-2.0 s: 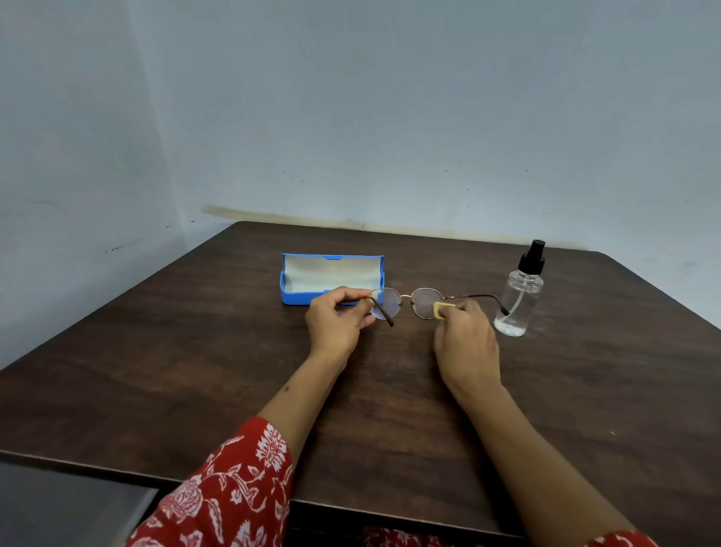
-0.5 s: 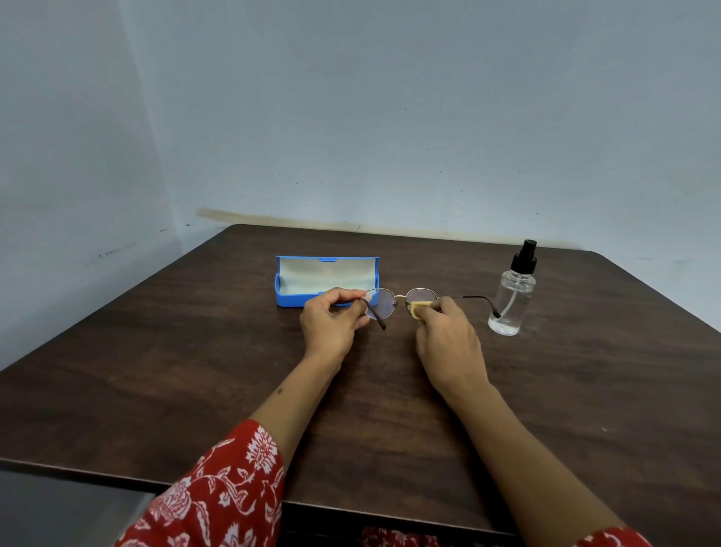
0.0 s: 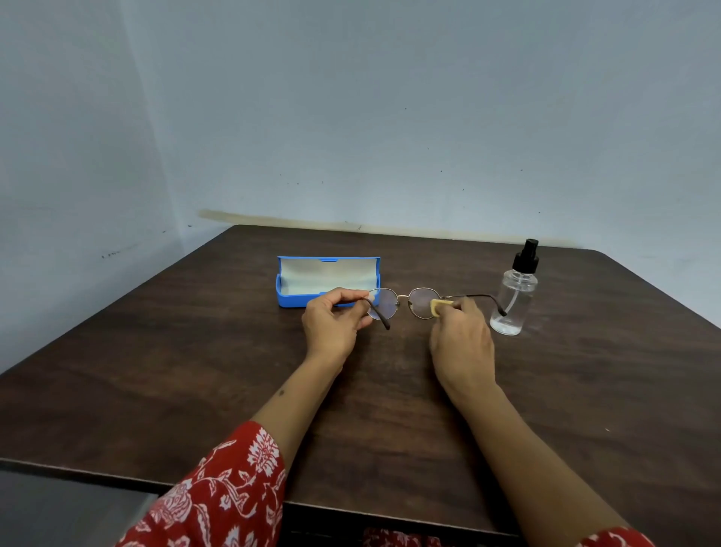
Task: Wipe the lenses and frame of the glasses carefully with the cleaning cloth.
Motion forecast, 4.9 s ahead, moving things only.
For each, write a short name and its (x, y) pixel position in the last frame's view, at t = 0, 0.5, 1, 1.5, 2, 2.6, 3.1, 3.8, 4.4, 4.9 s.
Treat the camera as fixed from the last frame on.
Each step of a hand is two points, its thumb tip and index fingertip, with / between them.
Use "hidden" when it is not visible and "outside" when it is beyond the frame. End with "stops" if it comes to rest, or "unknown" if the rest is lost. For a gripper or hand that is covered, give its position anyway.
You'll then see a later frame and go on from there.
yellow cleaning cloth: (439, 306) (421, 307) (435, 305) (426, 307) (434, 304) (437, 298) (426, 297) (424, 295) (423, 306) (434, 307)
right hand: (448, 320)/(437, 312) (430, 319)/(424, 313) (440, 318)/(432, 309) (430, 319)/(425, 311) (441, 317)/(433, 308) (443, 316)/(438, 304) (434, 314)/(425, 301) (432, 312)/(425, 297) (433, 319)/(426, 311) (443, 318)/(437, 314)

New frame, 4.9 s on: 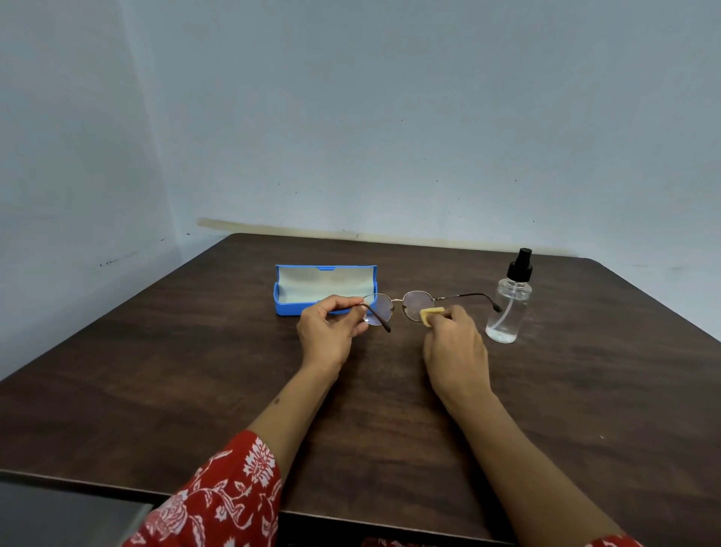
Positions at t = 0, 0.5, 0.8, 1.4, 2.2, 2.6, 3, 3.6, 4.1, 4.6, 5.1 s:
metal-framed glasses: (399, 302) (397, 303) (399, 302) (397, 306) (404, 310) (410, 306) (419, 294) (408, 282) (412, 267) (407, 276) (406, 276)
yellow cleaning cloth: (430, 315) (416, 316) (431, 313) (459, 319) (445, 305) (449, 299) (457, 302) (432, 314) (392, 258) (389, 258) (385, 263)
left hand: (364, 305)/(362, 299) (363, 306)/(361, 300) (363, 306)/(363, 303) (357, 304)/(357, 304) (360, 305)/(358, 296) (362, 300)/(367, 298) (378, 277)/(381, 279) (367, 271)/(369, 272) (372, 269)/(375, 275) (367, 275)/(371, 282) (363, 275)/(366, 280)
right hand: (439, 326)/(433, 322) (421, 326)/(418, 322) (437, 324)/(430, 316) (463, 322)/(446, 307) (449, 300)/(447, 297) (454, 296)/(456, 294) (463, 297)/(462, 294) (434, 310)/(437, 306) (408, 265)/(398, 263) (400, 271)/(386, 259) (388, 292)/(384, 270)

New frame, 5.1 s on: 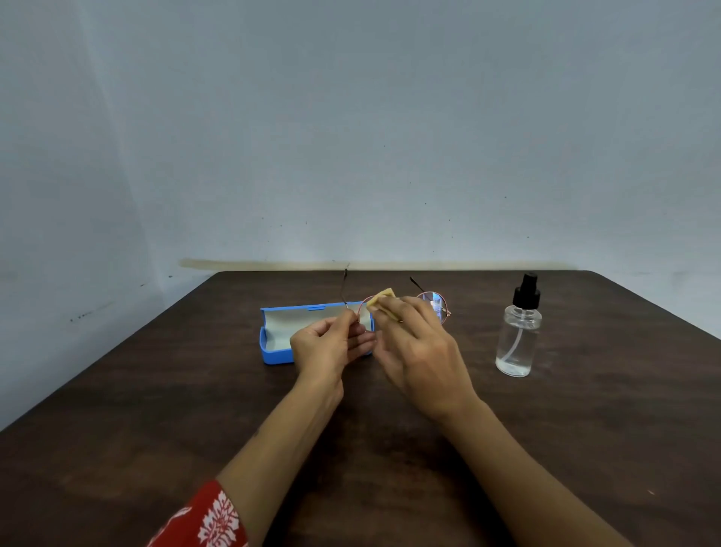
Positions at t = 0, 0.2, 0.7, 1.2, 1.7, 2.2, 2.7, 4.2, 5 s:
metal-framed glasses: (403, 311) (397, 312) (399, 313) (401, 316) (398, 314) (395, 315) (400, 316) (395, 314) (384, 312)
yellow cleaning cloth: (380, 300) (375, 319) (385, 303) (371, 302) (369, 325) (381, 310) (379, 300) (382, 302) (393, 309)
left hand: (357, 314)/(360, 320) (352, 314)/(355, 320) (351, 313)/(356, 321) (355, 316)/(360, 324) (352, 315)/(355, 322) (351, 314)/(353, 322) (353, 314)/(356, 322) (346, 310)/(350, 317) (339, 309)/(342, 316)
right hand: (385, 333)/(379, 308) (382, 349)/(375, 332) (394, 330)/(387, 312) (383, 329)/(375, 311) (382, 344)/(371, 334) (393, 334)/(383, 318) (394, 325)/(382, 308) (391, 331)/(387, 308) (405, 338)/(399, 318)

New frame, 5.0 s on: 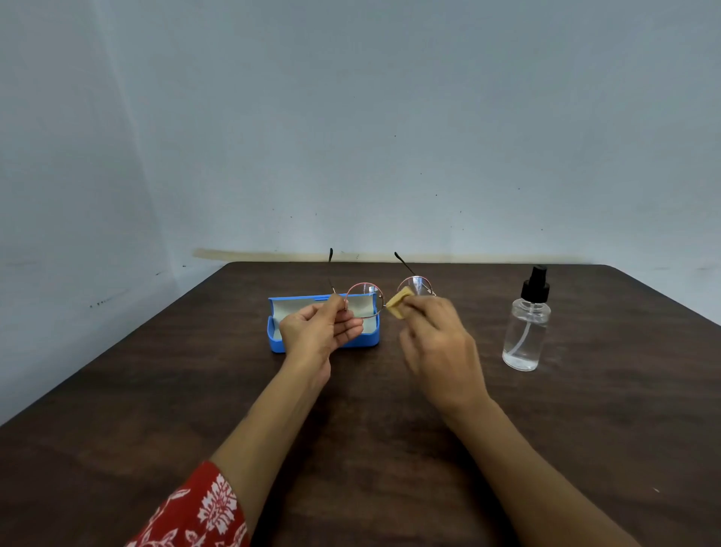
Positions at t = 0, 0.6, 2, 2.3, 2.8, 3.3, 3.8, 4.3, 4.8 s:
metal-framed glasses: (390, 303) (388, 302) (394, 309) (394, 312) (396, 313) (393, 311) (391, 310) (396, 312) (398, 325)
yellow cleaning cloth: (399, 301) (420, 296) (424, 291) (409, 291) (419, 290) (432, 292) (434, 298) (464, 309) (445, 318)
right hand: (410, 330)/(404, 310) (429, 328)/(424, 304) (428, 323)/(426, 294) (413, 324)/(413, 295) (423, 322)/(422, 290) (434, 320)/(434, 290) (436, 323)/(435, 297) (465, 307)/(466, 309) (450, 313)/(450, 316)

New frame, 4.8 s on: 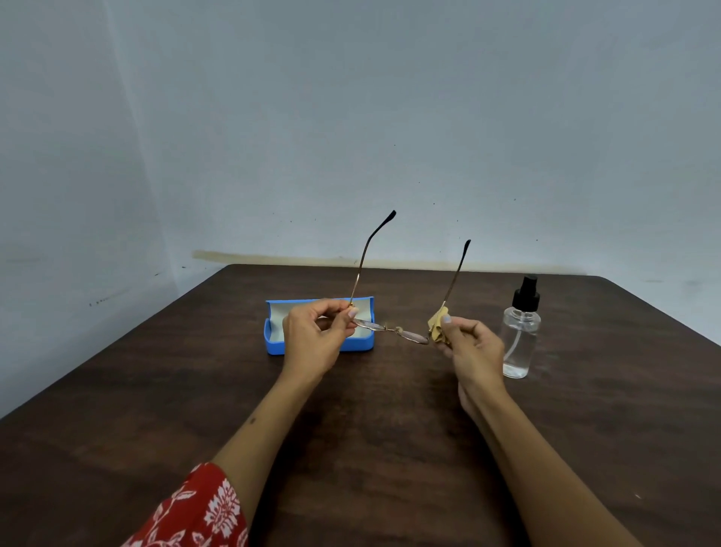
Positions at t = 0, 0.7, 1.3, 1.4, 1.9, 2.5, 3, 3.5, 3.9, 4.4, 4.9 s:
metal-framed glasses: (392, 329) (406, 360) (402, 355) (403, 357) stops
yellow cleaning cloth: (438, 324) (457, 307) (448, 326) (448, 330) (452, 319) (450, 326) (450, 321) (456, 306) (462, 257) (378, 289) (352, 304)
left hand: (351, 309)/(350, 300) (363, 352)/(363, 348) stops
right hand: (443, 318)/(443, 321) (452, 303)/(473, 286) (441, 323)/(454, 314) (440, 328)/(454, 318) (445, 318)/(458, 309) (442, 324)/(454, 314) (444, 318)/(455, 313) (452, 302)/(461, 297) (460, 253)/(466, 250) (374, 293)/(379, 281) (349, 302)/(354, 292)

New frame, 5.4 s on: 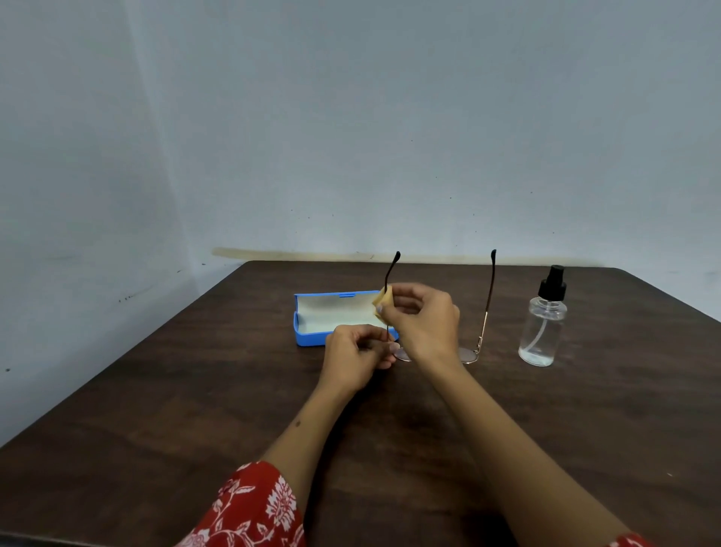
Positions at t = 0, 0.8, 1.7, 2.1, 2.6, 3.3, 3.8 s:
metal-framed glasses: (433, 352) (434, 352) (433, 350) (434, 352) (433, 352) (445, 354) (472, 367)
yellow cleaning cloth: (384, 301) (385, 295) (392, 250) (385, 275) (385, 291) (480, 326) (509, 359)
left hand: (392, 346)/(394, 341) (392, 345)/(393, 341) (396, 345)/(394, 342) (394, 344)/(394, 341) (390, 347)/(394, 341) (403, 344)/(403, 344) (429, 355)/(427, 351)
right hand: (378, 301)/(382, 294) (382, 295)/(383, 287) (388, 254)/(392, 243) (384, 273)/(384, 268) (379, 292)/(384, 282) (471, 322)/(481, 309) (500, 360)/(508, 348)

